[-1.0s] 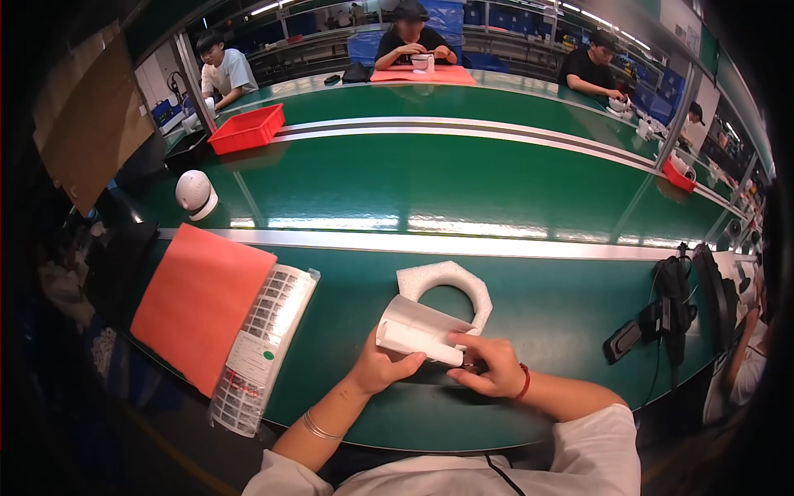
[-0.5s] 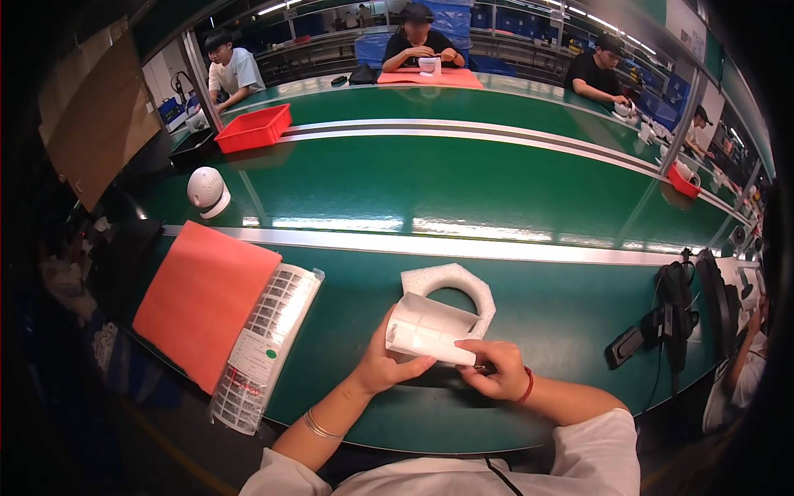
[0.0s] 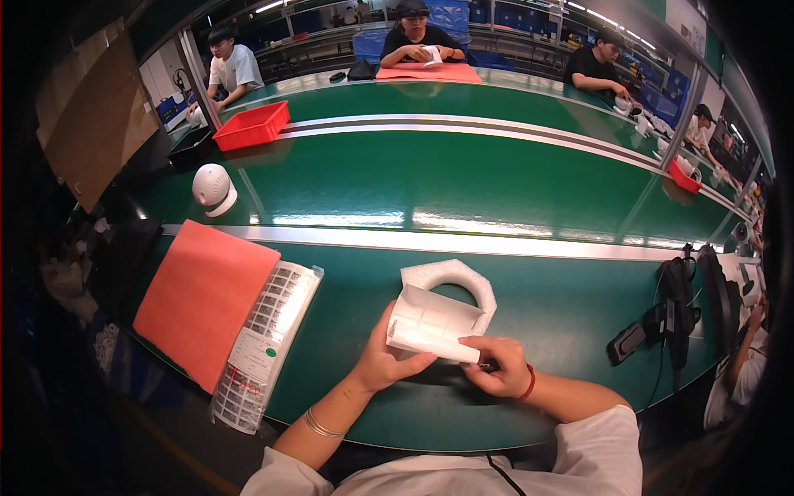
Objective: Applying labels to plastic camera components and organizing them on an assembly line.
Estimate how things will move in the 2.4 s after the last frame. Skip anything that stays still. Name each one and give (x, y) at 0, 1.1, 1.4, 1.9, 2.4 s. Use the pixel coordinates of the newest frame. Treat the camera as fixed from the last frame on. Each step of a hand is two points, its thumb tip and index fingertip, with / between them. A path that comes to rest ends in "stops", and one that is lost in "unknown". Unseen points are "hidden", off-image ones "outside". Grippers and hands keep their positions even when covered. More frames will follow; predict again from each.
white label backing sheet: (433, 327) (463, 324) (390, 273) (325, 281) (351, 286)
white plastic dome camera: (213, 188) (213, 188) (213, 188) (213, 188) (244, 182)
left hand: (433, 358)/(420, 298) (455, 353)/(450, 324) (400, 305)/(392, 284) (342, 324)/(324, 312) (368, 333)/(341, 311)
right hand: (464, 366)/(461, 341) (506, 328)/(497, 314) (449, 195)/(444, 192) (277, 216)/(271, 211) (290, 205)/(286, 199)

